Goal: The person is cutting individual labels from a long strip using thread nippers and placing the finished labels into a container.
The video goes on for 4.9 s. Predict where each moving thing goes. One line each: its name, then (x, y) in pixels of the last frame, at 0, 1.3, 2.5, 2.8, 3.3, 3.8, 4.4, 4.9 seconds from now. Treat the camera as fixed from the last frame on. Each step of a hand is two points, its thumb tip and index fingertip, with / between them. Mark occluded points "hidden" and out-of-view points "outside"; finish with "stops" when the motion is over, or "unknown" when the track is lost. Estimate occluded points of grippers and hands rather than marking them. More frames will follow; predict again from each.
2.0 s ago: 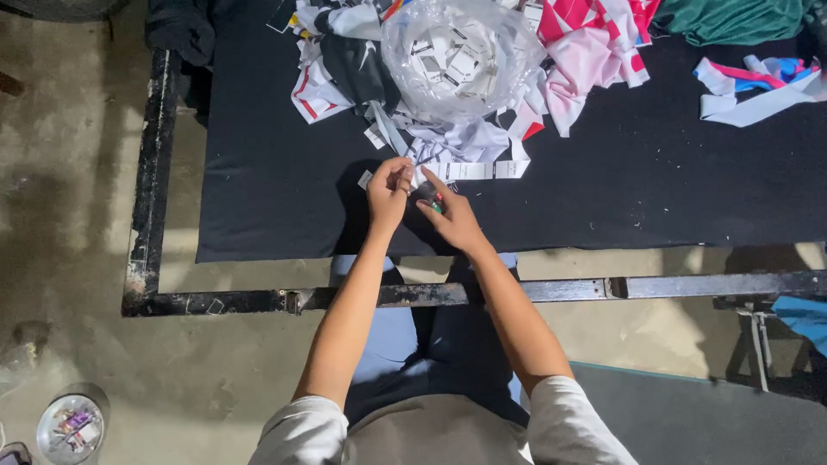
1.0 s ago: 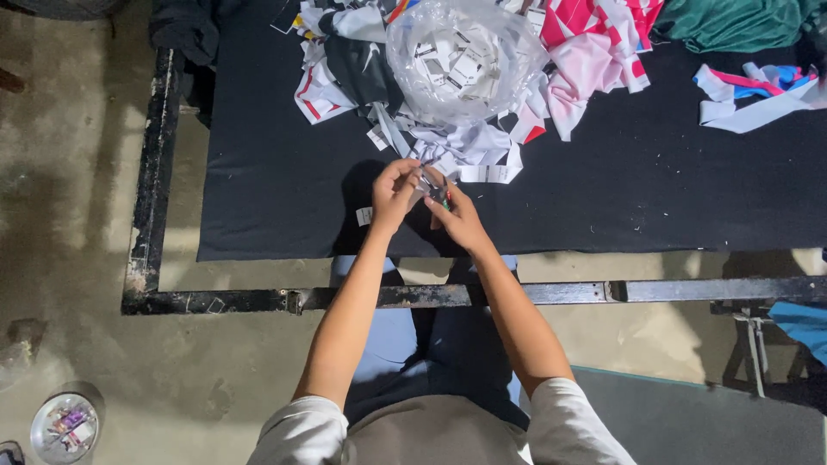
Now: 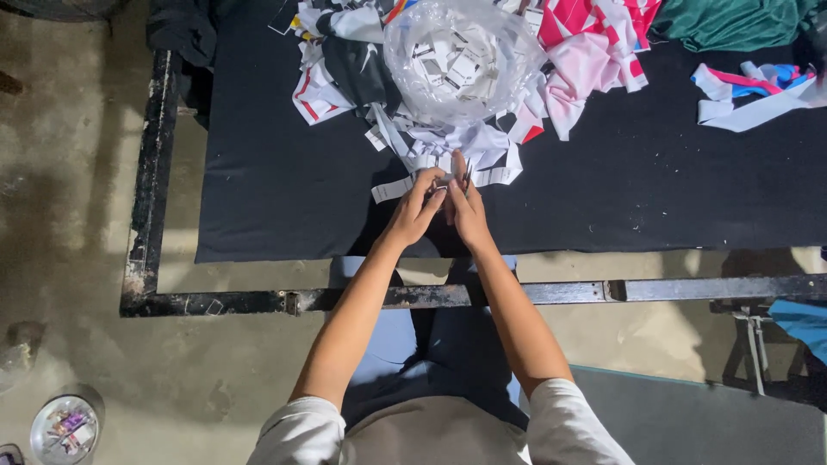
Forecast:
white printed label strip: (443, 168) (437, 169) (424, 156) (438, 159) (451, 166) (457, 166) (452, 167) (446, 172)
green-handled thread nippers: (467, 178) (446, 201) (472, 190) (478, 187) hidden hidden hidden hidden
left hand: (443, 192)/(445, 172) (415, 176)/(404, 141) (372, 162)/(353, 137) (379, 164)/(355, 140) (422, 181)/(423, 143) (433, 189)/(442, 154) (435, 191)/(438, 153) (429, 185)/(438, 149)
right hand: (453, 180)/(447, 157) (439, 199)/(444, 158) (468, 183)/(485, 150) (472, 182)/(499, 152) (432, 194)/(433, 157) (436, 193)/(447, 150) (435, 194)/(446, 154) (442, 190)/(444, 157)

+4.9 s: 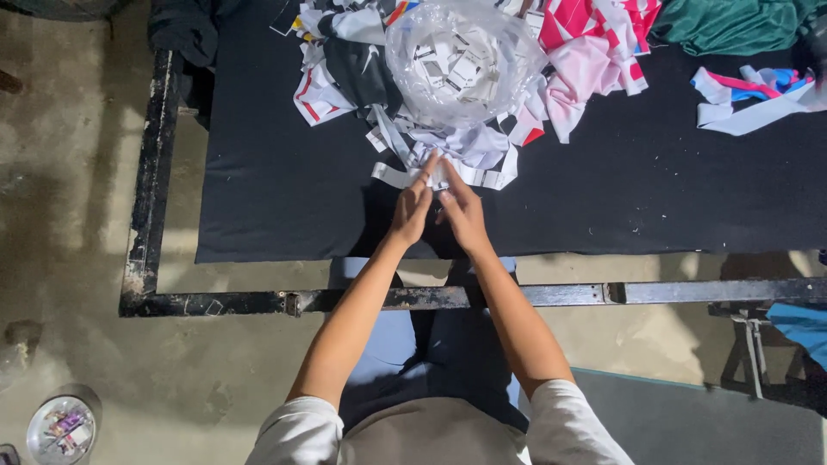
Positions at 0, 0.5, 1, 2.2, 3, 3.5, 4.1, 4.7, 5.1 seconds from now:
white printed label strip: (446, 173) (456, 169) (461, 178) (453, 161) (453, 159) (446, 188) (455, 194) (440, 188) (423, 184)
green-handled thread nippers: hidden hidden (440, 202) (518, 181) (431, 194) (475, 185) (492, 181) (490, 180) (465, 174)
left hand: (429, 187)/(438, 151) (412, 171)/(398, 140) (418, 174)/(427, 147) (398, 165)/(373, 142) (404, 166)/(406, 162) (431, 177)/(427, 164) (447, 213)/(449, 175) (440, 197)/(440, 173) (429, 185)/(421, 155)
right hand: (442, 191)/(445, 158) (505, 176)/(544, 163) (427, 202)/(441, 160) (500, 173)/(519, 154) (431, 193)/(426, 166) (456, 184)/(448, 173) (470, 179)/(467, 170) (475, 177)/(481, 169) (460, 180)/(461, 171)

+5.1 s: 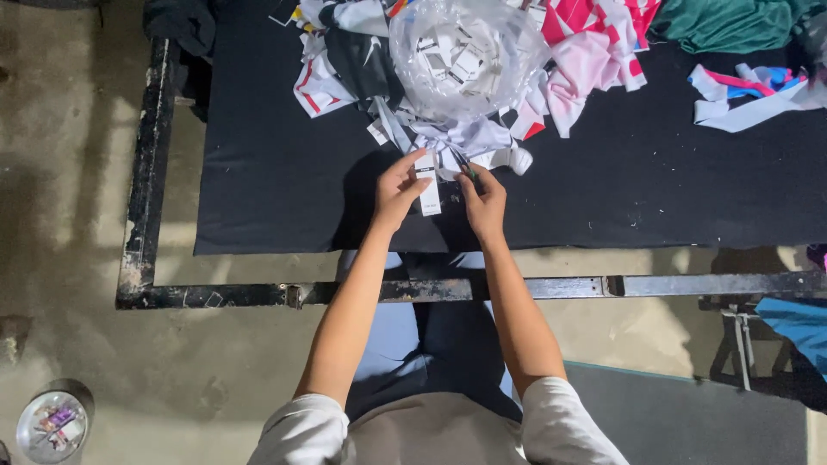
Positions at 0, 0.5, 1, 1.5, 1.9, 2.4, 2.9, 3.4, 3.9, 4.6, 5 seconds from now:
green-handled thread nippers: (468, 169) (469, 182) (470, 180) (454, 177) (449, 179) (446, 186) stops
left hand: (432, 180)/(424, 149) (429, 182)/(420, 145) (430, 184)/(419, 141) (436, 181)/(431, 158) (435, 180)/(433, 156) (439, 188)/(440, 164) (438, 190)/(441, 166) stops
right hand: (463, 176)/(464, 166) (481, 163)/(458, 181) (482, 162)/(459, 179) (463, 165)/(452, 184) (459, 170)/(456, 192) (451, 174)/(450, 193) (451, 176)/(451, 198) (451, 176)/(451, 198) (451, 177)/(451, 193) stops

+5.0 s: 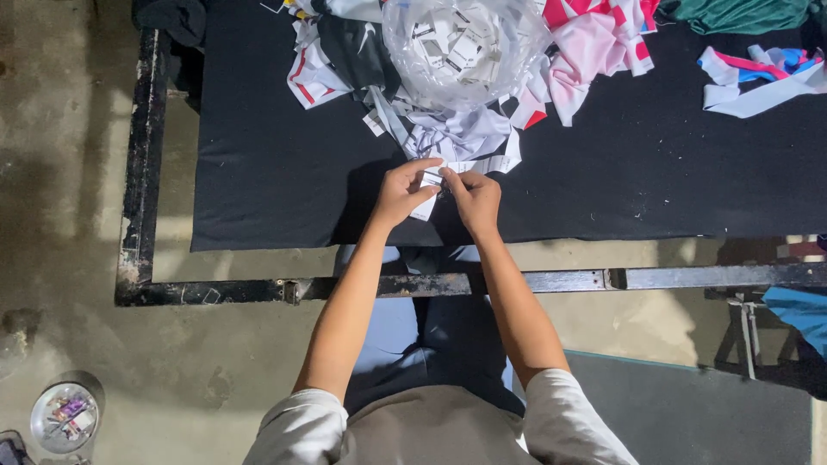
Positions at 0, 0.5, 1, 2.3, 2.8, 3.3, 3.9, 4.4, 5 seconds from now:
white printed label strip: (435, 174) (435, 173) (439, 176) (459, 168) (462, 165) (462, 165) (466, 164) (462, 163) (472, 164)
green-handled thread nippers: (443, 185) (461, 171) (475, 167) (495, 71) (491, 27) (435, 64) (463, 36) (438, 28) (458, 51)
right hand: (446, 169)/(446, 183) (443, 170)/(450, 193) (450, 169)/(457, 179) (483, 73)/(488, 79) (485, 27)/(507, 16) (458, 57)/(445, 62) (487, 45)/(485, 48) (448, 30)/(430, 32) (463, 49)/(450, 23)

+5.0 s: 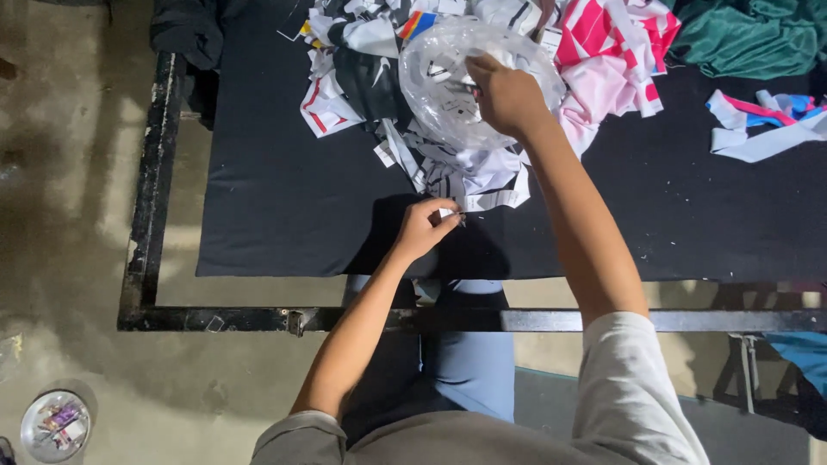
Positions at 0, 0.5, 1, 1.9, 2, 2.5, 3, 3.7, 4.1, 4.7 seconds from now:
white printed label strip: (483, 201) (482, 203) (456, 208) (443, 213) (446, 208) (446, 194) (442, 210) (448, 213) (446, 209) (446, 225)
green-handled thread nippers: (473, 90) (504, 68) (479, 185) (477, 226) (494, 221) (544, 219) (517, 216) (509, 216) stops
left hand: (458, 217)/(458, 209) (457, 218)/(459, 210) (430, 205)/(434, 188) (442, 224)/(438, 181) (438, 218)/(439, 180) (356, 192)/(347, 163) (371, 180)/(375, 171) (403, 194)/(405, 185) (402, 195)/(405, 187) (410, 200)/(411, 192)
right hand: (479, 89)/(467, 63) (485, 91)/(477, 76) (480, 187)/(465, 181) (457, 222)/(448, 201) (475, 213)/(471, 189) (523, 205)/(526, 182) (487, 207)/(476, 203) (480, 210)/(471, 207) (474, 210)/(468, 206) (478, 212)/(477, 213)

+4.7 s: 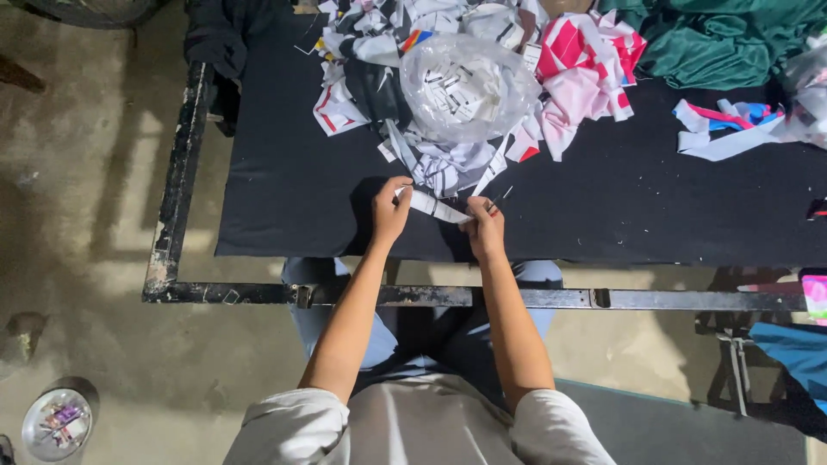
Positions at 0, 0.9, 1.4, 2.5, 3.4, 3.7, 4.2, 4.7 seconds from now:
white printed label strip: (442, 211) (437, 218) (440, 233) (458, 215) (446, 210) (438, 207) (435, 198) (438, 189)
green-handled thread nippers: (498, 201) (481, 206) (454, 219) (494, 201) (457, 214) (471, 211) (491, 204) (497, 204)
left hand: (410, 187)/(411, 181) (412, 186)/(410, 177) (432, 205)/(436, 195) (443, 216)/(455, 216) (432, 217)/(450, 202) (426, 200)/(438, 195) (422, 199)/(426, 196) (421, 193)/(421, 178)
right hand: (470, 199)/(469, 200) (456, 203)/(452, 198) (427, 229)/(425, 232) (473, 197)/(482, 180) (433, 219)/(436, 229) (446, 207)/(441, 209) (470, 197)/(457, 185) (480, 195)/(469, 184)

